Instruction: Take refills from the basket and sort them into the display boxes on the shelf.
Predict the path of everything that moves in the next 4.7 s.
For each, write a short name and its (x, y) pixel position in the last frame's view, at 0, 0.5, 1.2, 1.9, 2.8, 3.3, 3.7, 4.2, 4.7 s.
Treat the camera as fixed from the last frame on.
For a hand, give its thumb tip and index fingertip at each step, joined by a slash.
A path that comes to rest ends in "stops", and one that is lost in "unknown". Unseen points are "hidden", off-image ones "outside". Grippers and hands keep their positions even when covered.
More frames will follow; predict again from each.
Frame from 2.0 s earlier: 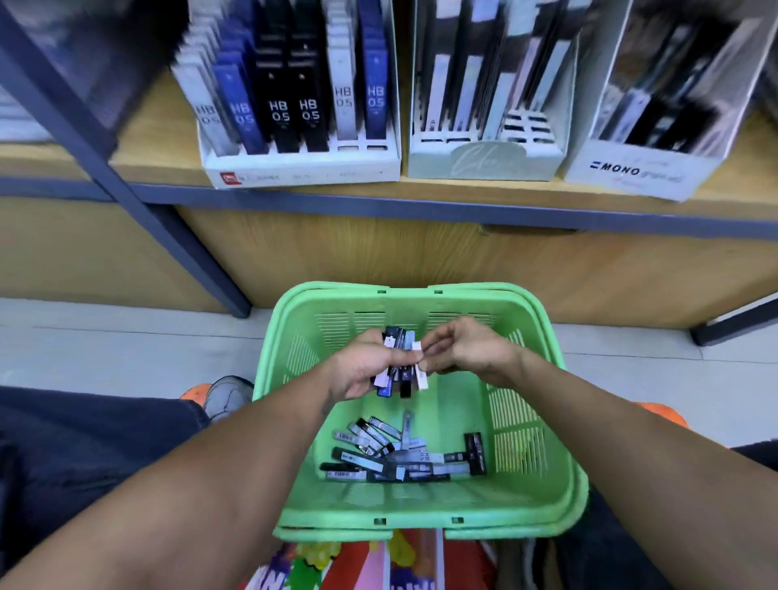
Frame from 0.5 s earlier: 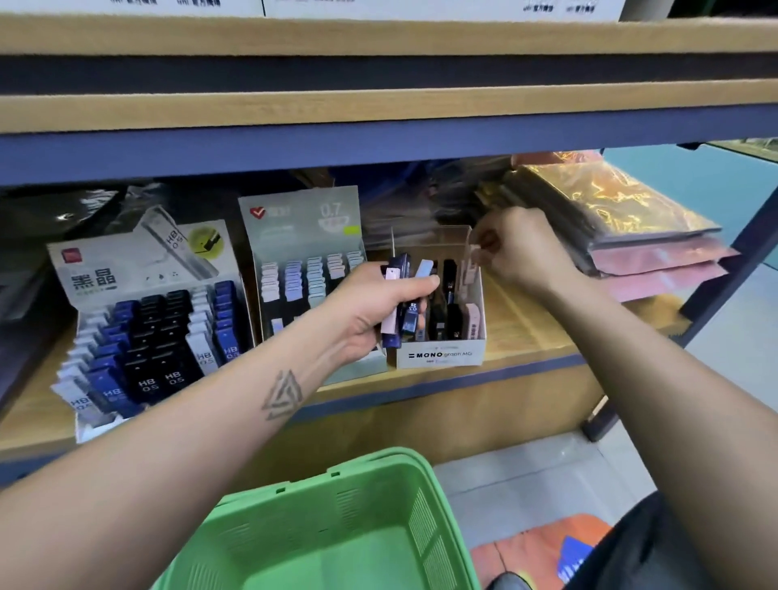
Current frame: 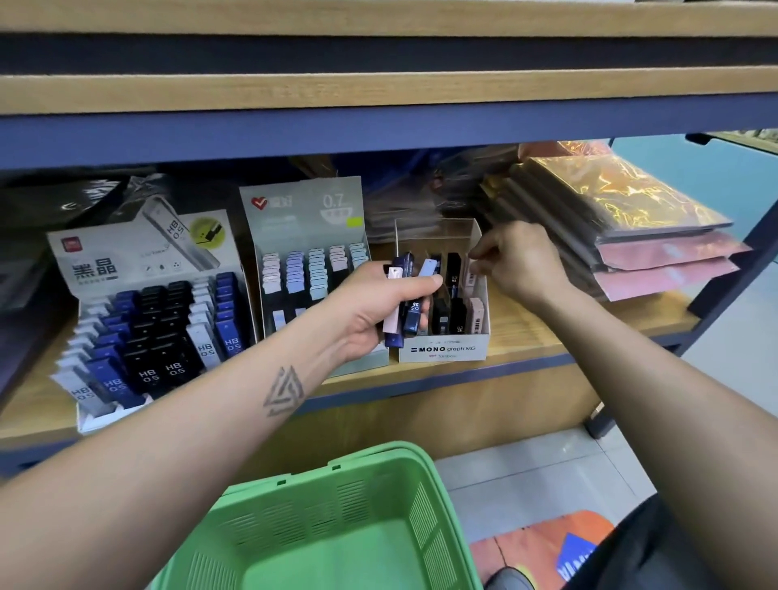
bunch of lead refill cases: (404, 302) (399, 311) (364, 311) (370, 307) (362, 264) (362, 265) (347, 258) (319, 253) (361, 268)
light blue refill case: (425, 275) (416, 283) (410, 283) (413, 269) (419, 277) stops
black and blue refill case: hidden hidden hidden hidden (375, 276) (378, 280) (371, 278) (374, 249) (449, 255)
long blue HB 0.5 refill case: (394, 317) (390, 325) (360, 324) (365, 320) (361, 283) (362, 284) (346, 266) (319, 262) (364, 278)
left hand: (440, 288)/(434, 287) (440, 298)/(428, 295) (400, 305)/(395, 301) (403, 303)/(398, 299) (398, 257)/(392, 253) (399, 257)/(394, 259) (378, 240)/(376, 242) (348, 238)/(352, 245) (394, 256)/(388, 260)
right hand: (473, 263)/(471, 255) (450, 247)/(448, 245) (413, 255)/(412, 254) (424, 259)/(422, 249) (431, 254)/(422, 252) (416, 251)/(404, 245) (369, 287)/(376, 261) (400, 252)/(394, 235) (459, 241)/(461, 223)

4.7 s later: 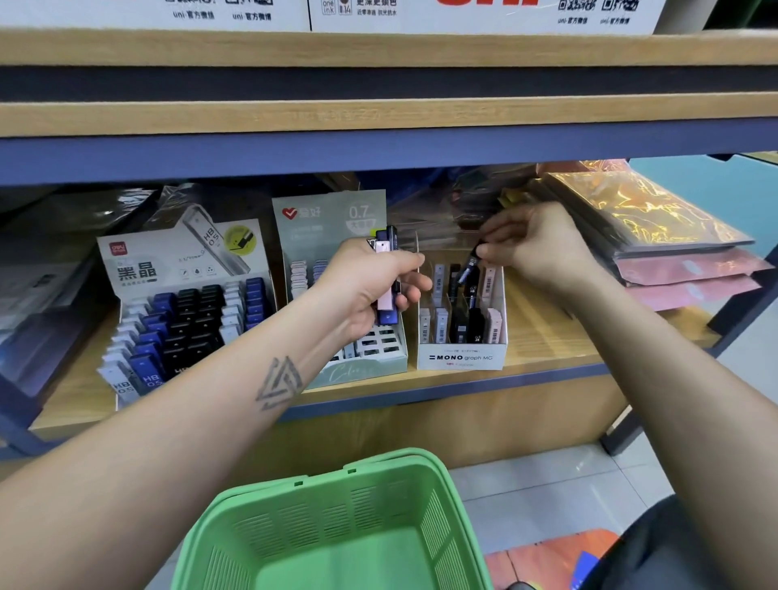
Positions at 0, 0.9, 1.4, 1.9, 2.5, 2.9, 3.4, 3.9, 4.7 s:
bunch of lead refill cases: (385, 276) (390, 267) (392, 264) (397, 267) (384, 300) (370, 302) (378, 292) (389, 269) (376, 264)
black and blue refill case: (469, 266) (483, 237) (467, 248) (466, 247) hidden hidden hidden hidden hidden
light blue refill case: hidden hidden hidden hidden hidden (418, 272) (432, 277) (430, 279) (446, 270)
long blue HB 0.5 refill case: (388, 286) (392, 278) (394, 273) (399, 277) (383, 316) (372, 314) (377, 300) (385, 286) (374, 276)
left hand: (417, 266)/(411, 269) (422, 256)/(421, 257) (425, 253)/(423, 258) (432, 260)/(430, 261) (417, 306)/(429, 299) (409, 300)/(413, 295) (412, 303)/(409, 287) (423, 274)/(413, 276) (408, 269)/(406, 266)
right hand: (479, 253)/(481, 236) (496, 218)/(495, 203) (475, 234)/(466, 227) (483, 233)/(472, 231) (413, 269)/(405, 262) (433, 260)/(423, 246) (456, 283)/(442, 267) (424, 288)/(421, 285) (450, 250)/(451, 241)

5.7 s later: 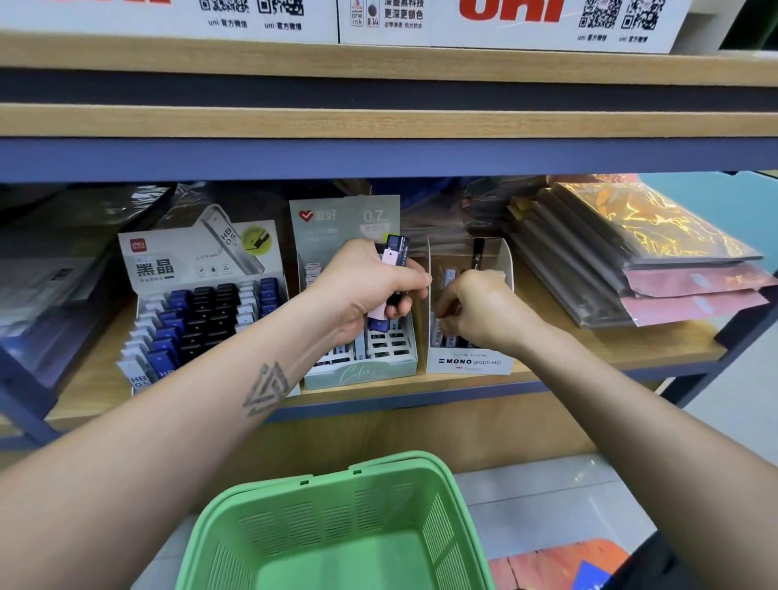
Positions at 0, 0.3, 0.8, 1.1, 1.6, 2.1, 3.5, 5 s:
bunch of lead refill cases: (388, 280) (387, 281) (394, 322) (390, 317) (373, 300) (392, 266) (396, 265) (341, 286)
black and blue refill case: hidden hidden (407, 295) (426, 300) (430, 290) (425, 274) (484, 253) hidden
long blue HB 0.5 refill case: (384, 292) (383, 294) (390, 330) (391, 324) (376, 301) (391, 273) (401, 265) (424, 292)
left hand: (422, 285)/(420, 285) (424, 286)/(422, 285) (442, 334)/(434, 322) (432, 308)/(430, 311) (408, 306)/(407, 293) (424, 284)/(418, 269) (430, 269)/(427, 262) (384, 278)/(385, 286)
right hand: (446, 319)/(435, 316) (447, 318)/(440, 315) (415, 286)/(414, 282) (431, 281)/(435, 278) (445, 296)/(436, 279) (435, 292)/(428, 269) (499, 235)/(493, 221) (398, 261)/(391, 252)

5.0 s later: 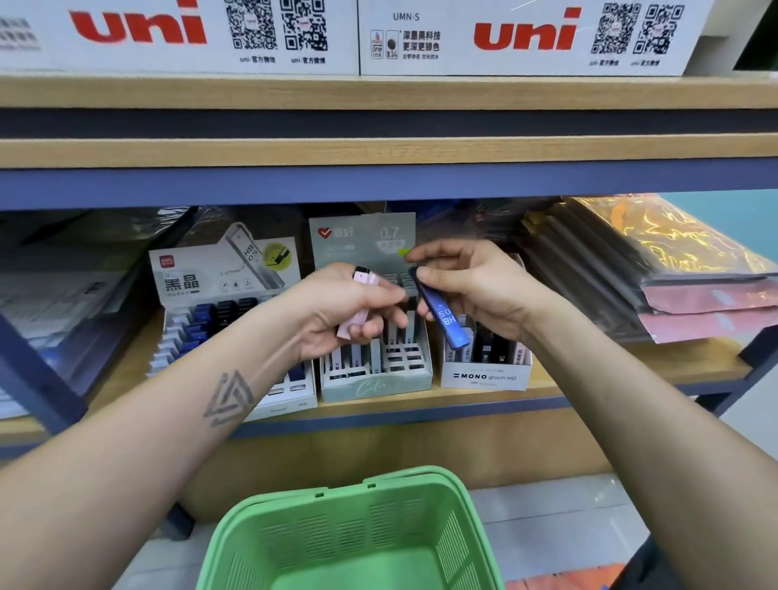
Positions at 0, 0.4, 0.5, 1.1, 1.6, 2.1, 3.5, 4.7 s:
bunch of lead refill cases: (359, 302) (288, 274) (254, 282) (185, 338) (234, 329) (243, 321) (439, 297) (455, 308)
long blue HB 0.5 refill case: (440, 309) (360, 284) (341, 282) (286, 337) (280, 365) (278, 365) hidden hidden
pink refill case: hidden hidden hidden hidden hidden (257, 320) (472, 297) (519, 296)
pink refill case: hidden hidden hidden hidden hidden (246, 318) (448, 284) (463, 292)
black and blue refill case: hidden hidden hidden hidden (223, 332) (232, 322) (440, 300) (456, 310)
pink refill case: hidden hidden hidden hidden hidden (221, 322) (431, 295) (447, 310)
left hand: (400, 294)/(401, 302) (326, 277)/(322, 282) (299, 285)/(294, 290) (239, 324)/(220, 320) (238, 326)/(250, 314) (250, 330)/(270, 318) (467, 319)/(459, 291) (476, 302)/(477, 301)
right hand: (414, 278)/(408, 268) (364, 291)/(367, 275) (365, 293)/(360, 272) (301, 306)/(291, 301) (293, 344)/(288, 341) (302, 309)/(283, 305) (485, 279)/(482, 270) (525, 280)/(523, 269)

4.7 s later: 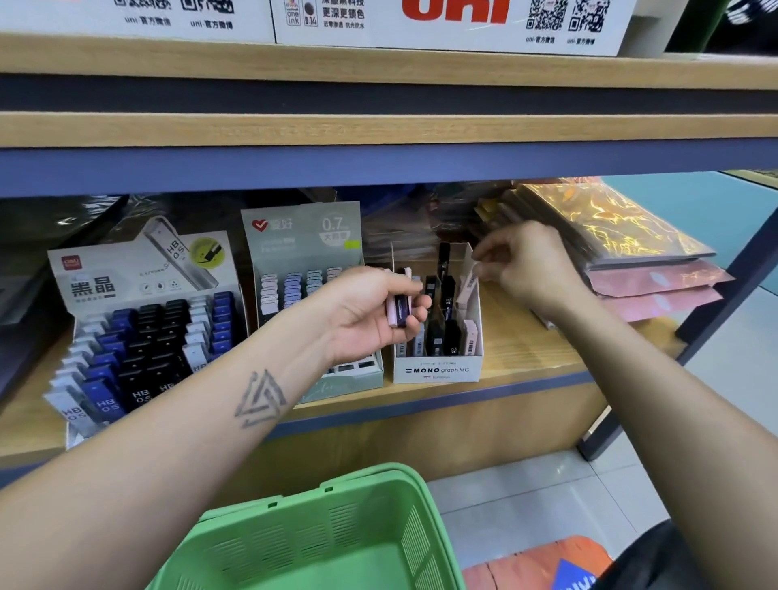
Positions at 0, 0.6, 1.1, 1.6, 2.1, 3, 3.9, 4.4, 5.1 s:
bunch of lead refill cases: (400, 302) (406, 306) (407, 314) (389, 311) (375, 291) (385, 291) (388, 292) stops
pink refill case: (407, 285) (415, 293) (421, 303) (421, 304) (413, 289) (473, 282) (466, 299) (466, 297) (463, 303)
pink refill case: (391, 304) (396, 306) (397, 312) (383, 305) (371, 283) (377, 287) (380, 288) stops
left hand: (421, 294)/(422, 293) (427, 300)/(430, 296) (423, 319)/(438, 311) (416, 321)/(422, 318) (409, 292)/(416, 294) (417, 302)/(413, 305) (420, 304)/(416, 307) (417, 308)/(412, 311) (419, 311)/(413, 319)
right hand: (474, 269)/(471, 257) (485, 288)/(469, 292) (425, 284)/(421, 278) (428, 281)/(425, 273) (419, 291)/(398, 271) (477, 269)/(475, 256) (472, 284)/(464, 277) (487, 289)/(476, 284) (471, 288)/(473, 290)

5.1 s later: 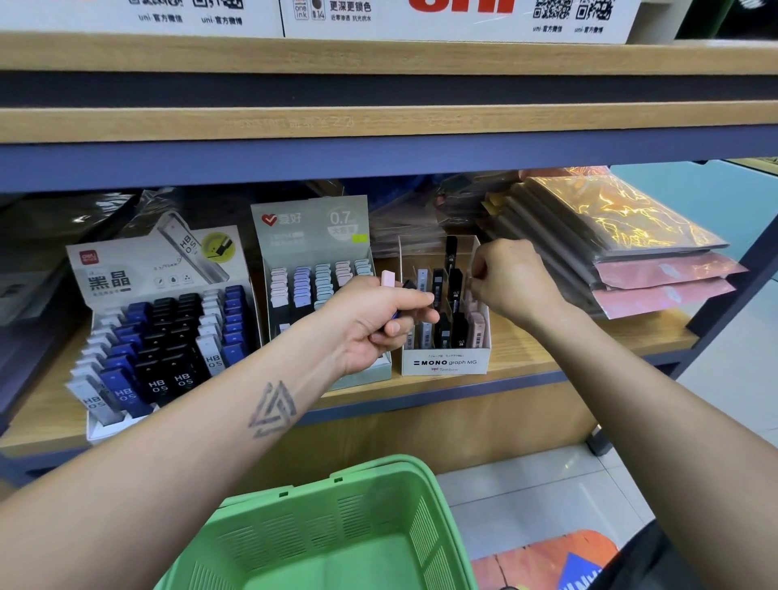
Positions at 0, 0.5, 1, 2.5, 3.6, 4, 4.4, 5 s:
bunch of lead refill cases: (395, 290) (411, 304) hidden hidden hidden hidden hidden hidden
black and blue refill case: (405, 294) (419, 304) (419, 286) (455, 247) hidden hidden hidden hidden
pink refill case: (388, 285) (402, 304) (389, 303) (394, 260) (398, 265) (393, 264) (464, 242) (472, 247)
left hand: (427, 303)/(421, 310) (422, 307)/(441, 303) (413, 304)/(431, 307) (398, 254)/(415, 257) (390, 264)/(397, 263) (399, 246)/(385, 250) (412, 271)/(420, 268) (403, 283)/(406, 293)
right hand: (478, 280)/(480, 283) (478, 262)/(467, 267) (424, 265)/(422, 259) (473, 217)/(462, 213) (411, 248)/(413, 246) (391, 278)/(390, 260) (477, 221)/(474, 206) (479, 231)/(472, 225)

